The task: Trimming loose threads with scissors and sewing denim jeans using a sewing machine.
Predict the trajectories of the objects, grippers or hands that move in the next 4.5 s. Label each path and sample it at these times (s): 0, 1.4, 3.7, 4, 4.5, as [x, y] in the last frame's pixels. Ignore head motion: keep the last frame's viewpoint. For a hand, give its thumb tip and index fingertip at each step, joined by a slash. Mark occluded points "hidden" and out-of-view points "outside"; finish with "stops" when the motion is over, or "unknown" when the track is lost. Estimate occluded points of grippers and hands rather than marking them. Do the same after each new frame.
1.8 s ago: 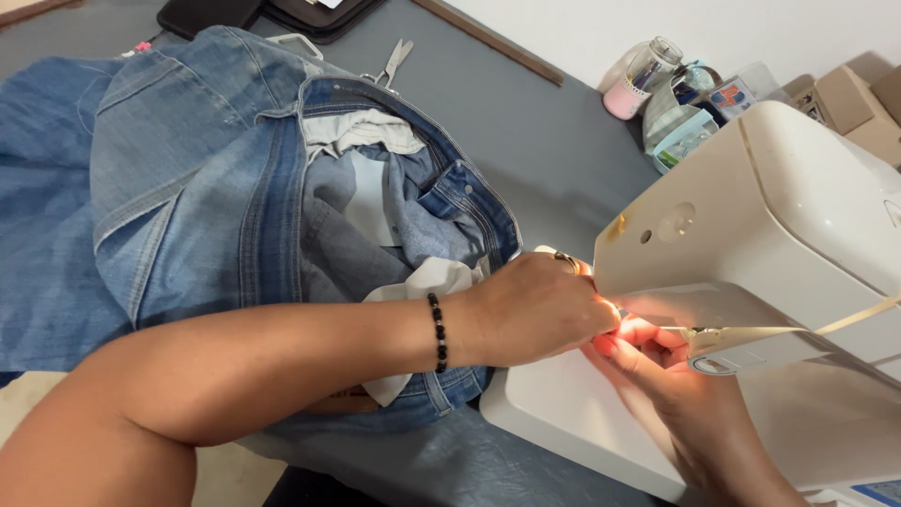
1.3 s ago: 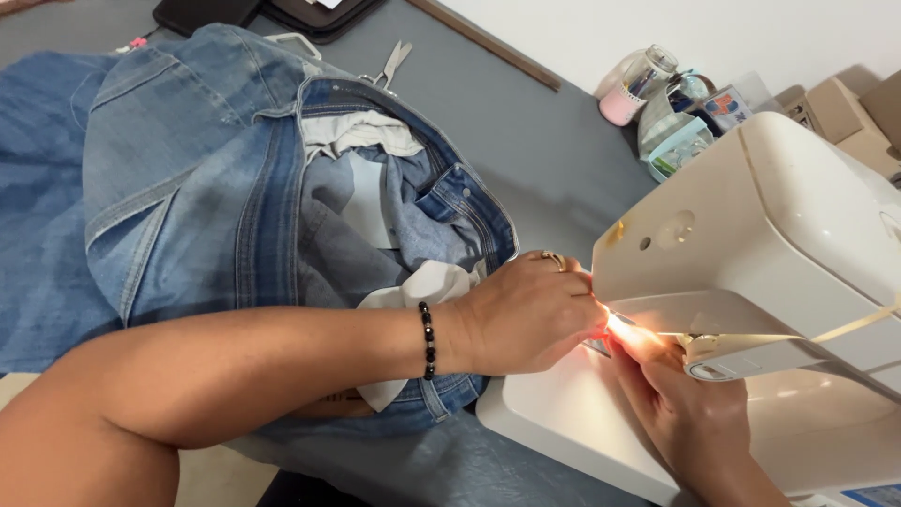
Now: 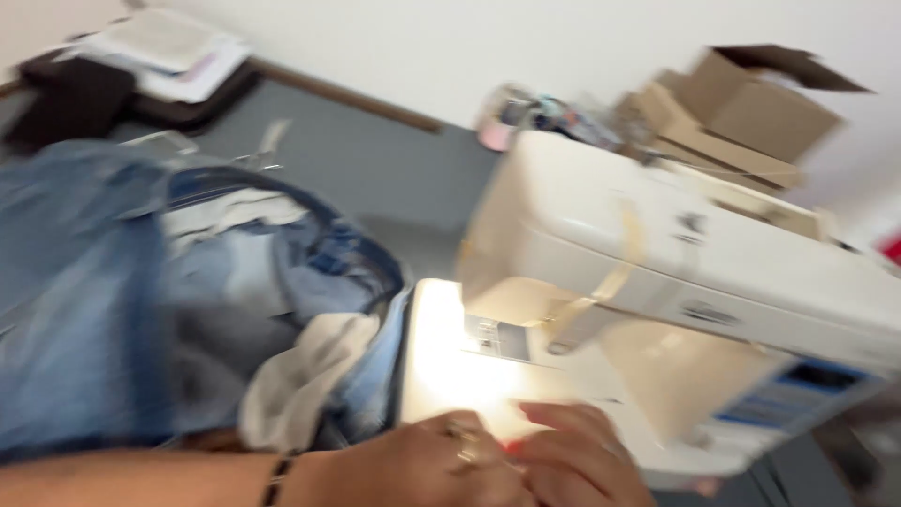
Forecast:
blue denim jeans: [127, 303] [127, 303] [127, 303] [127, 303] [82, 373]
left hand: [499, 459]/[520, 419] [450, 339]/[447, 363] [89, 262]/[157, 267] [223, 225]/[194, 191] [200, 242]/[176, 181]
right hand: [524, 484]/[520, 475] [578, 455]/[590, 402] unknown

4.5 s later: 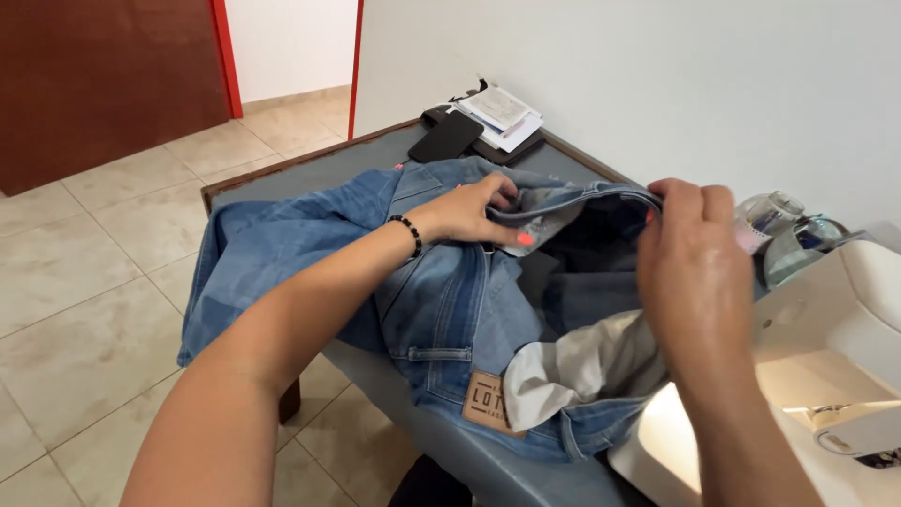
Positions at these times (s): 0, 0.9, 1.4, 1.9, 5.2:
blue denim jeans: [436, 296] [432, 300] [426, 297] [429, 257] hidden
left hand: [521, 243]/[511, 200] [538, 296]/[592, 201] [519, 230]/[528, 224] [551, 161]/[540, 138] unknown
right hand: [651, 219]/[658, 194] [650, 269]/[629, 246] [545, 330]/[529, 312] [603, 250]/[702, 197] outside

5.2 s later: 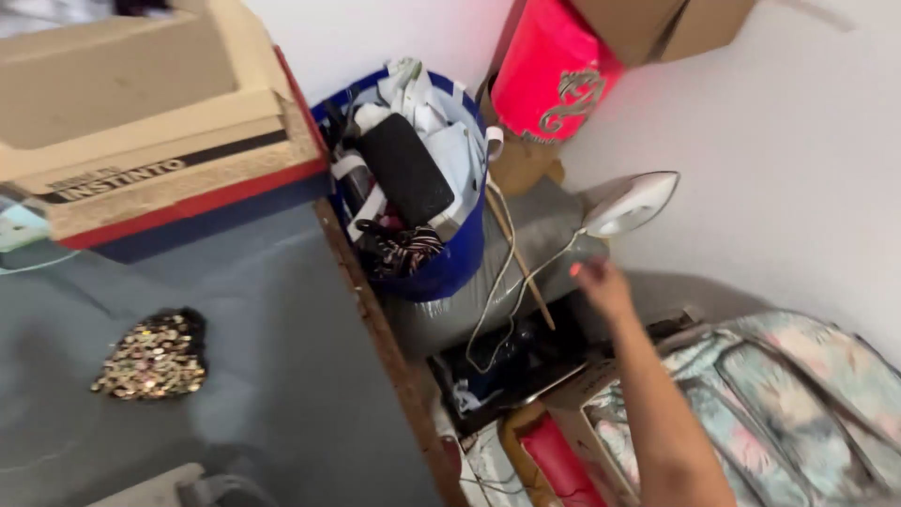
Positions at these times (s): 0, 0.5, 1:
white clothes iron: [629, 206] [632, 193] [653, 197]
right hand: [574, 271]/[590, 263] [614, 190]/[622, 200] [633, 223]/[643, 215]

